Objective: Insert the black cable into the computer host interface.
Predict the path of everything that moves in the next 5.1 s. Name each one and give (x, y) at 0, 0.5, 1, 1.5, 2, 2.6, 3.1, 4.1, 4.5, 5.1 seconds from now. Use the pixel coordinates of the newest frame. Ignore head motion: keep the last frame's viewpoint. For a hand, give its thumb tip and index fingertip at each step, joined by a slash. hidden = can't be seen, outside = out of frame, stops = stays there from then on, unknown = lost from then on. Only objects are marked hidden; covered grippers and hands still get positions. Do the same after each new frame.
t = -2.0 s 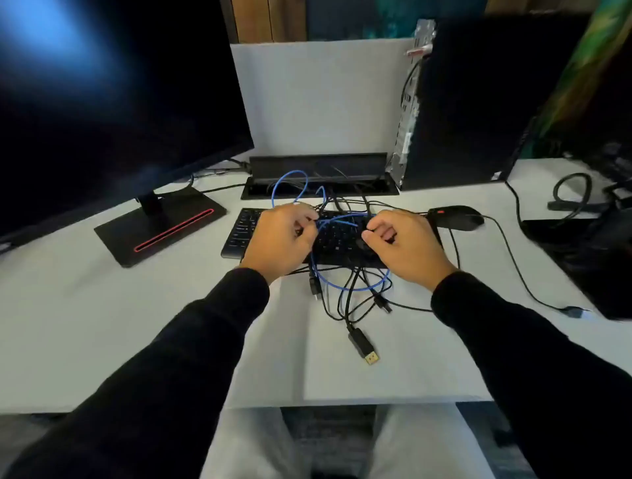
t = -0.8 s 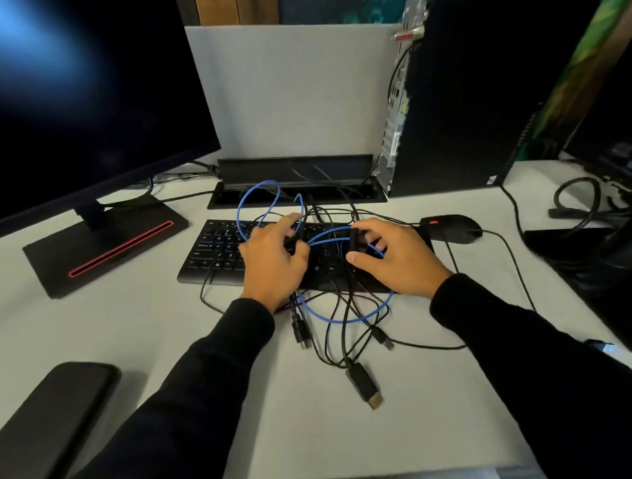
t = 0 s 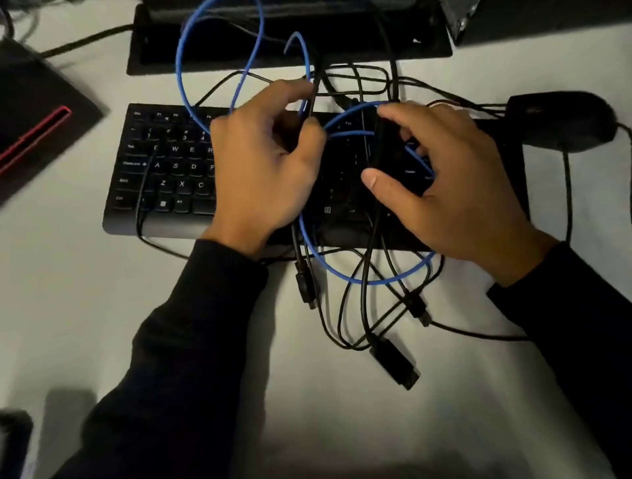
black display cable with adapter box: (380, 141) (384, 123) (411, 127) (421, 70) outside outside outside outside outside outside
thick black video cable: (295, 235) (296, 222) (308, 207) stops
left hand: (309, 116)/(316, 88) (322, 113)/(325, 62) (361, 162)/(417, 65) (395, 82)/(395, 53) (378, 60)/(388, 2) outside outside outside outside/(343, 8) outside
right hand: (371, 174)/(386, 114) (372, 149)/(384, 101) (394, 165)/(404, 89) (427, 142)/(438, 72) outside outside outside outside outside outside

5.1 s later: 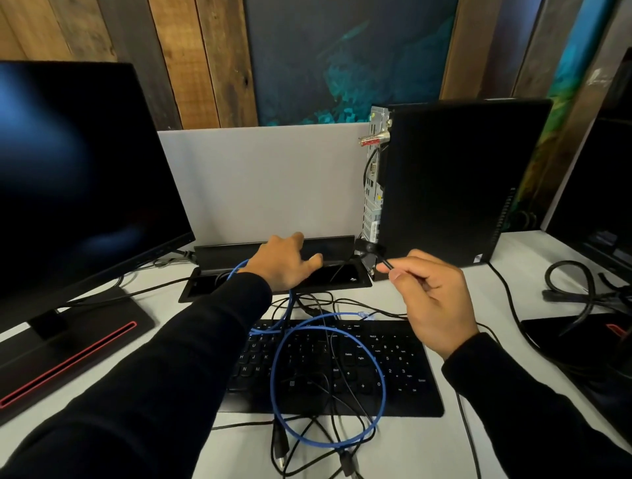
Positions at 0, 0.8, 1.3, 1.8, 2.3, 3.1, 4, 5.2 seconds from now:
black display cable with adapter box: (371, 253) (425, 216) (429, 222) (420, 215) (423, 221) (405, 207) (375, 268) (322, 222)
left hand: (320, 253)/(299, 253) (272, 261)/(286, 255) (271, 240)/(275, 243) (291, 259)/(291, 250) (271, 231)/(256, 262) (305, 239)/(306, 254) (253, 219)/(251, 241) (342, 214)/(344, 228)
right hand: (391, 266)/(375, 269) (473, 237)/(454, 250) (474, 239)/(451, 247) (471, 233)/(448, 241) (472, 229)/(449, 238) (456, 233)/(432, 240) (425, 272)/(408, 269) (388, 210)/(384, 186)

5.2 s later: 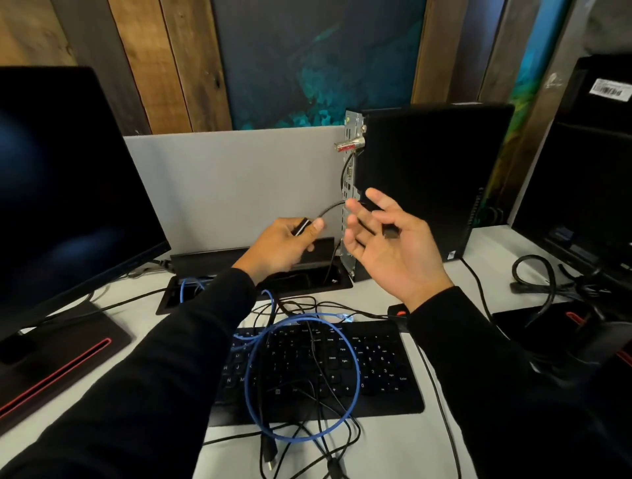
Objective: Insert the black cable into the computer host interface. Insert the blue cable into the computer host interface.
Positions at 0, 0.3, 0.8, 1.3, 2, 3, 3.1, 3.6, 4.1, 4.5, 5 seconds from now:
black display cable with adapter box: (301, 227) (266, 219) (275, 257) (269, 233) (291, 223) (294, 218) (297, 225) (294, 224) (316, 193) (326, 191) (324, 207)
left hand: (320, 218)/(323, 231) (288, 212)/(291, 198) (321, 190)/(331, 171) (304, 134)/(304, 138) (335, 135)/(338, 134) (298, 202)/(299, 197) (292, 210)/(292, 204) (218, 311)/(221, 304) (268, 252)/(254, 254) (286, 259)/(280, 270) (273, 274)/(269, 279)
right hand: (366, 215)/(361, 191) (366, 208)/(363, 192) (340, 186)/(333, 175) (366, 114)/(364, 109) (372, 116)/(368, 109) (368, 169)/(378, 145) (347, 231)/(346, 220) (332, 340)/(332, 333) (325, 295)/(324, 290) (307, 256)/(297, 250) (309, 258)/(303, 256)

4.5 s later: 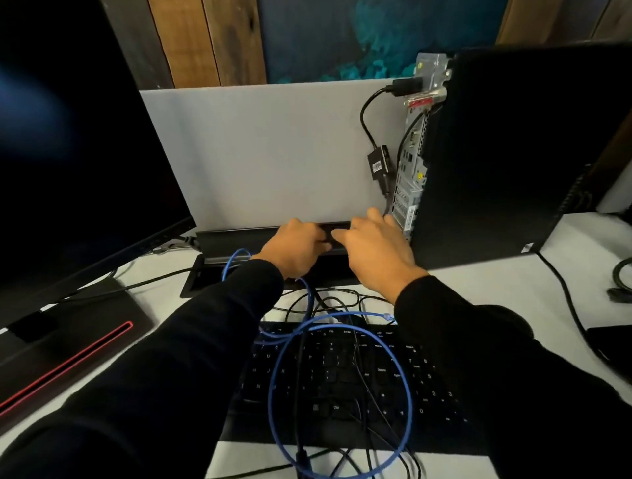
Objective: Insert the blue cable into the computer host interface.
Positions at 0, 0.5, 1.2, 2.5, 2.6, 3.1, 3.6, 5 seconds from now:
black display cable with adapter box: (380, 163) (374, 183) (359, 194) stops
thick black video cable: (298, 390) (298, 390) (298, 390) (311, 344) (320, 331) (341, 274) (330, 277) (328, 225)
blue ethernet cable: (311, 327) (311, 327) (311, 327) (316, 326) (330, 340) (323, 333) (346, 356) (335, 262)
left hand: (325, 244)/(317, 257) (308, 259)/(303, 264) (321, 259)/(335, 254) (307, 306)/(331, 301) (318, 296)/(334, 294) (333, 244)/(343, 241) (328, 239)/(341, 240) (373, 156)/(371, 149)
right hand: (351, 243)/(339, 234) (351, 243)/(344, 240) (358, 264)/(347, 256) (337, 327)/(319, 294) (349, 331)/(338, 319) (347, 345)/(356, 348) (359, 354)/(342, 341) (393, 140)/(399, 118)

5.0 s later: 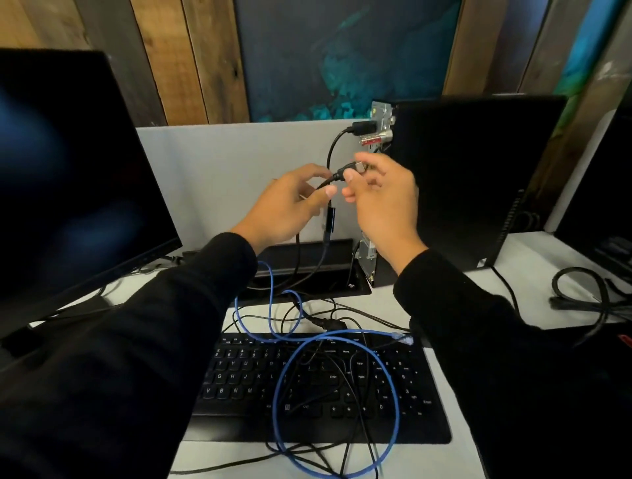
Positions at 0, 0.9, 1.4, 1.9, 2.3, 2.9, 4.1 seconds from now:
thick black video cable: (298, 242) (279, 228) (279, 213) (291, 222) (292, 219) (292, 214) (299, 186)
left hand: (335, 184)/(335, 178) (315, 115)/(320, 131) (357, 112)/(359, 111) (351, 119)/(351, 130) (354, 121)/(352, 127) (360, 123)/(356, 122) (344, 235)/(357, 236)
right hand: (350, 171)/(355, 153) (394, 108)/(387, 97) (394, 109)/(385, 98) (393, 108)/(385, 97) (394, 109)/(386, 98) (394, 110)/(386, 98) (350, 257)/(352, 259)

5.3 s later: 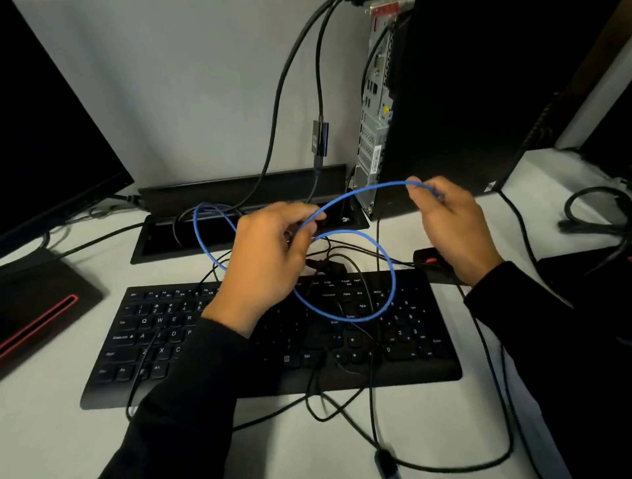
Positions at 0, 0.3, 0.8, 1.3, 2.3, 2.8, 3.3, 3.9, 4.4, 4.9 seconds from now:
blue ethernet cable: (321, 210) (245, 196) (245, 182) (268, 182) (335, 222) (347, 197) (396, 33) outside (305, 28) (284, 62)
thin black USB cable: (377, 252) (380, 244) (353, 253) (392, 261) (364, 255) (393, 235) (408, 213) stops
left hand: (307, 224)/(324, 212) (228, 203)/(225, 206) (243, 215)/(241, 217) (257, 201)/(278, 204) (325, 223)/(346, 226) (344, 200)/(359, 218) (384, 50)/(392, 72) outside/(301, 5) (329, 66)/(309, 83) (284, 85)/(269, 114)
right hand: (411, 184)/(411, 203) (421, 197)/(443, 192) (407, 217)/(404, 214) (403, 226)/(413, 235) (394, 242)/(385, 242) (427, 211)/(422, 215) (397, 113)/(445, 15) (377, 185)/(382, 181) (415, 41)/(441, 76) (479, 88)/(479, 96)

